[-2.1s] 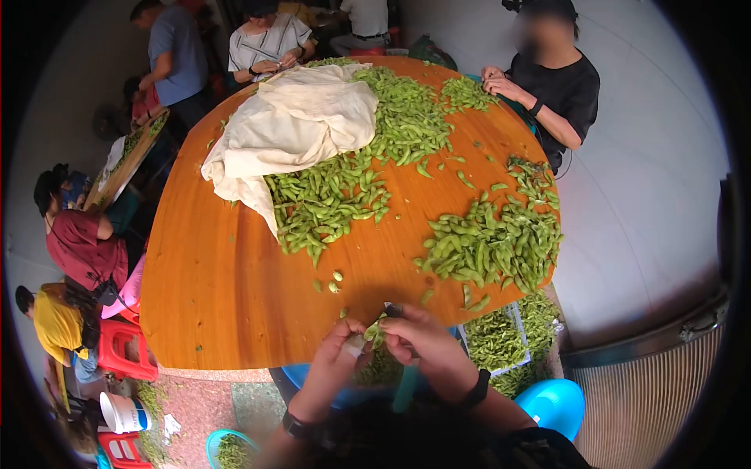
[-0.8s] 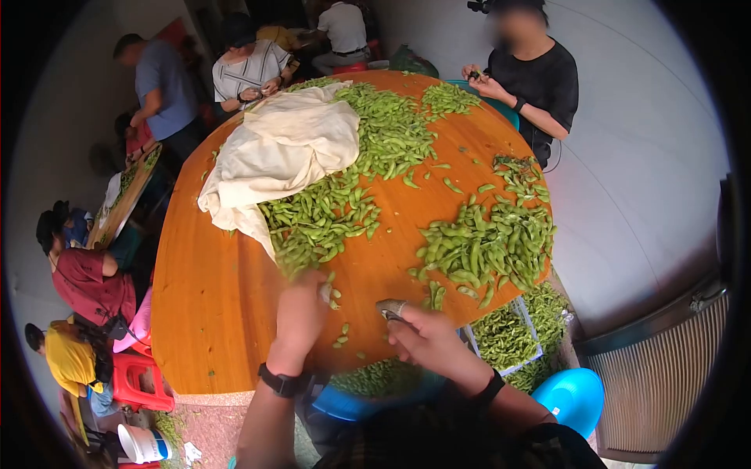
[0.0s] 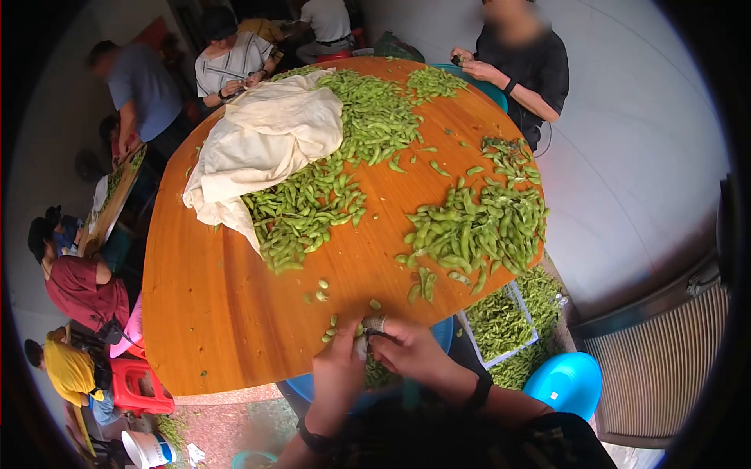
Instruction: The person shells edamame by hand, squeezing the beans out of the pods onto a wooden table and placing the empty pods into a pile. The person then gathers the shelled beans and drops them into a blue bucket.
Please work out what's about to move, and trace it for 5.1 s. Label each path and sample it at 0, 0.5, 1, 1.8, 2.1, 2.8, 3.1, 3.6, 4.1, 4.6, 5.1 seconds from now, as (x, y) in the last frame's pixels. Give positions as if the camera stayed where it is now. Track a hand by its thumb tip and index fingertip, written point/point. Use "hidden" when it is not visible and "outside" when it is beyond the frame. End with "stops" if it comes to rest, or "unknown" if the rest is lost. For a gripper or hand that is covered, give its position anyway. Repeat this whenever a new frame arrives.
green edamame pod: (360, 331) (360, 335) (365, 338) (350, 341) (356, 338) (350, 342) (354, 339) (355, 340) stops
left hand: (359, 342)/(355, 322) (359, 345)/(361, 326) (362, 354)/(364, 325) (348, 352)/(353, 333) (352, 349)/(354, 326) (344, 348)/(351, 336) (354, 355)/(354, 331) (353, 355)/(351, 331) (353, 353)/(350, 333) (355, 354)/(354, 339) (369, 358)/(362, 334)
right hand: (372, 341)/(362, 340) (373, 340)/(365, 340) (373, 348)/(365, 345) (368, 350)/(358, 348) (374, 350)/(368, 357) (372, 353)/(359, 352) (374, 348)/(366, 353) (369, 356)/(366, 360) (372, 356)/(368, 360) (371, 355)/(360, 350) (379, 354)/(382, 353)

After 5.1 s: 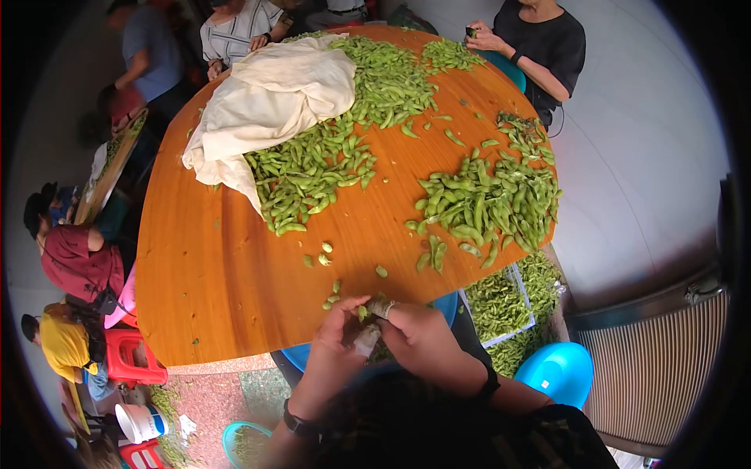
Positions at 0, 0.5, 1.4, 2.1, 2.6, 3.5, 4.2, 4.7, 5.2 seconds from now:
pile of empty edamame pods: (489, 203) (489, 203) (489, 203) (508, 196) (578, 244) hidden hidden hidden hidden
green edamame pod: (363, 313) (369, 327) hidden hidden hidden hidden hidden hidden hidden
green edamame pod: hidden hidden hidden hidden hidden hidden (384, 290) (379, 287) (392, 272)
left hand: (374, 329)/(368, 303) (349, 341)/(355, 320) (317, 261)/(314, 251) (456, 230)/(432, 177) (577, 256)/(584, 220) (361, 239)/(374, 217) (379, 306)/(386, 271) (362, 296)/(374, 279) (321, 280)/(325, 261)
right hand: (384, 325)/(388, 325) (387, 343)/(391, 341) (462, 241)/(457, 231) (522, 297)/(515, 290) (521, 314)/(516, 315) (443, 267)/(430, 249) (398, 297)/(390, 303) (395, 293)/(384, 296) (415, 287)/(406, 272)

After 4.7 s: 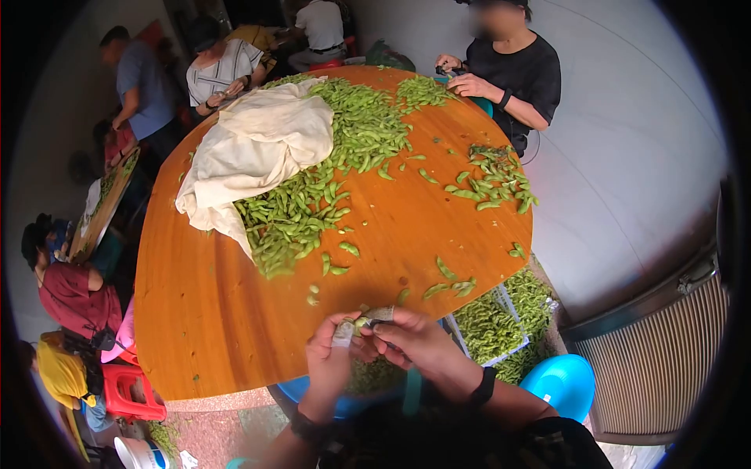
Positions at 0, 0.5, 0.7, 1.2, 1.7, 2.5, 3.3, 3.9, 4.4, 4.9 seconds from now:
green edamame pod: (361, 322) (372, 308) (358, 322) (365, 328) (366, 325) (383, 348) hidden hidden hidden hidden
green edamame pod: (338, 271) (338, 271) (338, 271) (338, 271) (338, 271) (338, 271) (380, 310) (385, 330) (387, 334) (376, 333)
left hand: (347, 331)/(357, 315) (309, 318)/(312, 302) (362, 331)/(360, 316) (348, 327)/(356, 301) (346, 320)/(345, 313) (359, 350)/(364, 340) (371, 316)/(374, 293) (375, 338)/(379, 321) (366, 346)/(374, 326) (366, 335)/(368, 324)
right hand: (376, 327)/(366, 330) (394, 320)/(384, 307) (371, 338)/(360, 328) (367, 341)/(365, 334) (384, 330)/(393, 333) (385, 338)/(389, 342) (396, 317)/(390, 329) (394, 335)/(384, 337) (394, 342)/(381, 335) (390, 341)/(379, 341)

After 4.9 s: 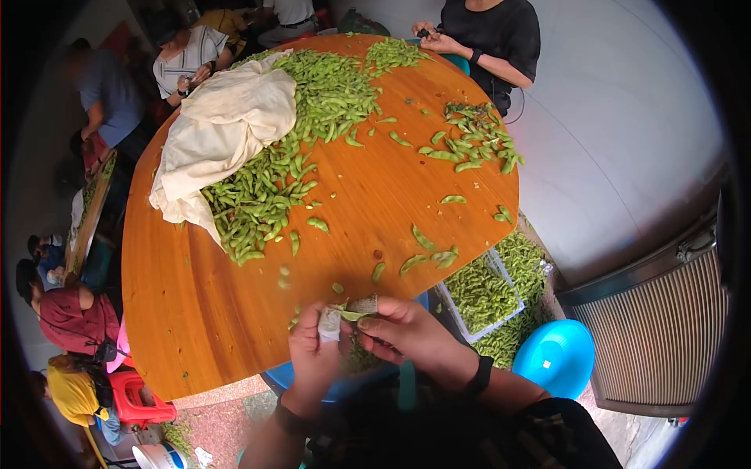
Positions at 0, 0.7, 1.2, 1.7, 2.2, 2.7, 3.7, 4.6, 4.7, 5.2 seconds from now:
green edamame pod: (351, 314) (352, 329) (352, 323) (398, 295) hidden hidden hidden hidden hidden hidden
green edamame pod: (318, 224) (318, 224) (318, 224) (318, 224) (316, 205) (354, 286) (350, 306) (336, 306) (338, 303) (362, 274)
left hand: (337, 318)/(339, 306) (336, 352)/(337, 324) (340, 352)/(339, 326) (333, 350)/(348, 326) (309, 229)/(317, 216) (347, 305)/(356, 264) (334, 323)/(349, 294) (328, 317)/(332, 300) (333, 321)/(336, 301) (323, 327)/(329, 315)
right hand: (361, 324)/(350, 326) (355, 339)/(357, 347) (350, 336)/(351, 334) (401, 301)/(405, 303) (493, 267)/(485, 246) (373, 300)/(368, 308) (363, 312)/(351, 316) (351, 319)/(343, 311) (350, 313)/(343, 306) (376, 284)/(364, 271)

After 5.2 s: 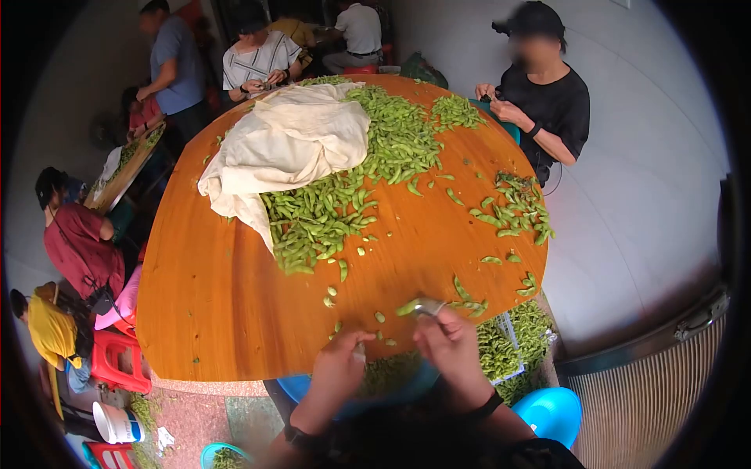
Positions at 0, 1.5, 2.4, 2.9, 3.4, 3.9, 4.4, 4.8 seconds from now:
green edamame pod: (343, 270) (381, 335) (380, 338) (389, 331) (384, 337) (379, 362) hidden hidden
left hand: (361, 348)/(369, 338) (380, 347)/(389, 327) (379, 350)/(386, 324) (348, 322)/(360, 318) (374, 332)/(380, 330) (364, 368)/(374, 354) (322, 321)/(314, 298) (343, 284)/(347, 272)
right hand: (422, 319)/(414, 306) (402, 342)/(391, 346) (399, 347)/(392, 352) (404, 343)/(398, 335) (387, 347)/(395, 346) (386, 367)/(397, 364) (468, 290)/(469, 280) (465, 289)/(471, 291)

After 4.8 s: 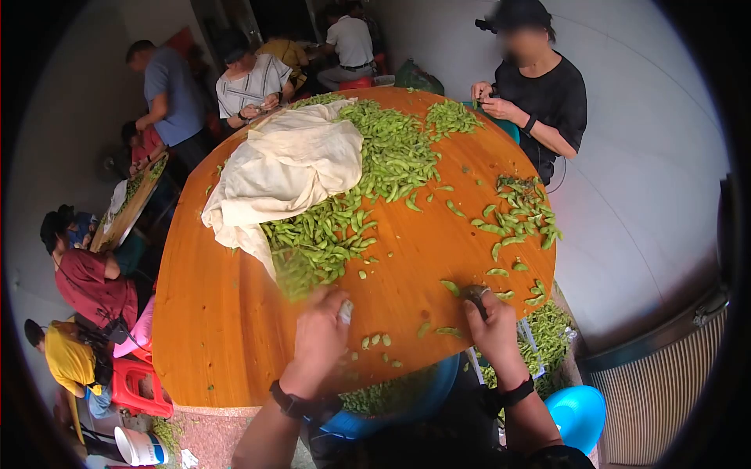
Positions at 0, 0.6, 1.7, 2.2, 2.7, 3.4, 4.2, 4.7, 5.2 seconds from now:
green edamame pod: hidden hidden hidden (385, 287) (389, 291) (390, 296) (394, 285) (396, 291) (400, 298)
left hand: (344, 310)/(347, 298) (366, 298)/(372, 286) (366, 246)/(368, 238) (370, 302)/(390, 273) (384, 302)/(394, 274) (382, 306)/(395, 279) (388, 301)/(400, 273) (382, 305)/(394, 280) (387, 310)/(398, 286)
right hand: (469, 306)/(475, 307) (471, 305)/(474, 301) (472, 305)/(471, 300) (406, 302)/(398, 300) (400, 305)/(393, 309) (400, 308)/(392, 312) (408, 289)/(400, 296) (399, 312)/(391, 320) (405, 308)/(397, 314)

